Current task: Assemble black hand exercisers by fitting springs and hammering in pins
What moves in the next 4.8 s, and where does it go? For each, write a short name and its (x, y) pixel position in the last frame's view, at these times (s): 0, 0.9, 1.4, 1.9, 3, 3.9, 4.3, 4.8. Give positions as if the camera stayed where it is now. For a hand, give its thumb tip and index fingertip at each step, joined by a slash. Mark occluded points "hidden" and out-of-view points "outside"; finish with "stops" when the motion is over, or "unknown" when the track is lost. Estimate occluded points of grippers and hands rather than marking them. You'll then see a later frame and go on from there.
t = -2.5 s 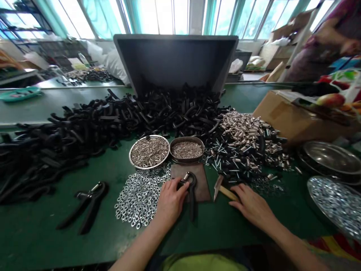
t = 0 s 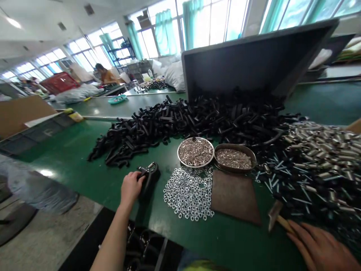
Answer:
wooden-handled hammer: (283, 223) (347, 263) stops
black slotted exerciser handle: hidden (275, 137) (231, 142) (199, 180) (205, 194) (234, 218) (243, 216) (239, 220)
silver coil spring: hidden hidden hidden (257, 181) (243, 204) (251, 200) (255, 208) (248, 204)
left hand: (143, 176)/(142, 175) (277, 145)/(280, 137) (231, 144)/(229, 138) (197, 181)/(201, 180) (222, 194)/(220, 188) (253, 216)/(242, 213) (263, 228)/(254, 221) (253, 217)/(247, 218)
right hand: (296, 239)/(289, 227) (292, 199)/(281, 194) (266, 168)/(270, 170) (257, 182)/(252, 178) (241, 208)/(238, 200) (250, 203)/(246, 194) (253, 210)/(246, 206) (331, 233)/(329, 235)

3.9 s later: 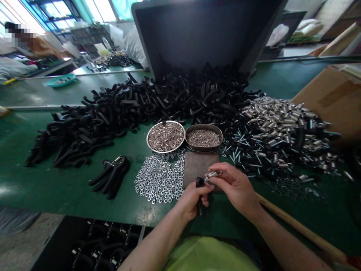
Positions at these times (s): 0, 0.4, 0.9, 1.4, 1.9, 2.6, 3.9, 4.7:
black slotted exerciser handle: (200, 193) (207, 189) (203, 193) (210, 199) (203, 195) (197, 187) (192, 180) (191, 179)
silver coil spring: (212, 175) (216, 180) (212, 178) (213, 178) (213, 177) (193, 167) (188, 162) (186, 161)
adjusting screw with black knob: hidden hidden hidden hidden (227, 155) (207, 175) (200, 177) (200, 175)
left hand: (215, 187)/(208, 186) (223, 195)/(217, 191) (214, 188)/(211, 189) (211, 176)/(219, 193) (208, 179)/(213, 191) (194, 170)/(198, 176) (192, 168)/(193, 175) (188, 166)/(191, 172)
right hand: (212, 177)/(209, 170) (215, 182)/(208, 180) (271, 185)/(270, 187) (216, 183)/(215, 185) (227, 159)/(224, 157) (211, 176)/(202, 173) (202, 171)/(200, 173) (200, 175)/(198, 173)

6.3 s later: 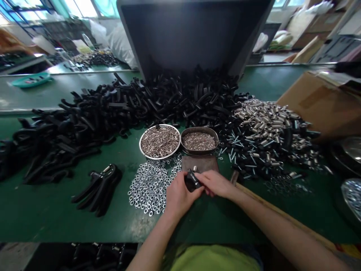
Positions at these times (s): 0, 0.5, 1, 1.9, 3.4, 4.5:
wooden-handled hammer: (264, 205) (264, 205) (264, 205) (264, 205) (264, 205) (259, 197)
black slotted exerciser handle: (191, 182) (197, 181) (197, 180) (197, 181) (196, 186) (198, 183)
silver coil spring: (195, 169) (198, 169) (200, 170) (202, 170) (196, 164) (204, 173)
left hand: (200, 187)/(188, 175) (202, 191)/(194, 174) (201, 190)/(195, 175) (200, 191)/(195, 175) (185, 170)/(195, 174) (204, 195)/(197, 179)
right hand: (194, 171)/(202, 187) (167, 139)/(165, 143) (185, 150)/(183, 153) (201, 147)/(201, 149) (205, 171)/(203, 174) (256, 195)/(257, 196)

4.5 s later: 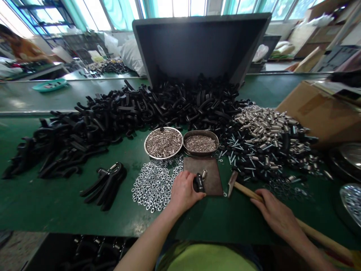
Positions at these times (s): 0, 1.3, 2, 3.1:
wooden-handled hammer: (257, 198) (243, 170) (258, 201) (236, 186)
silver coil spring: (204, 174) (205, 173) (203, 169) (195, 173)
left hand: (204, 195)/(197, 179) (204, 195)/(197, 178) (208, 178)/(203, 179) (197, 176)/(198, 182)
right hand: (254, 197)/(256, 198) (239, 183)/(227, 171) (227, 191)/(225, 177) (205, 180)/(206, 181)

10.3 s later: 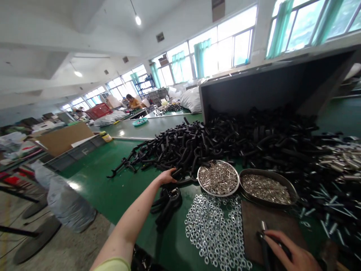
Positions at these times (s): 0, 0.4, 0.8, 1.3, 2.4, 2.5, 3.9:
assembled black hand exerciser: (168, 205) (168, 205) (168, 205) (167, 207) (173, 227) stops
black slotted exerciser handle: (266, 247) (267, 248) (267, 251) (268, 259) (270, 266) (271, 268) outside
silver coil spring: (263, 225) (265, 226) (264, 226) (265, 228) (267, 232) (268, 232) (286, 262)
adjusting screw with black knob: (280, 246) (282, 247) (282, 248) (282, 248) (283, 253) (285, 255) outside
black hooked exerciser handle: hidden hidden hidden (188, 182) (189, 168) (200, 165) (251, 253)
left hand: (176, 183)/(176, 169) (170, 171)/(175, 162) (183, 145)/(184, 135) (165, 202)/(161, 194) (187, 170)/(186, 168) (197, 165)/(194, 166) outside/(267, 248)
right hand: (267, 240)/(263, 236) (268, 240)/(263, 237) (268, 241)/(265, 238) (268, 242)/(264, 237) (270, 245)/(265, 241) (270, 245)/(266, 242) outside

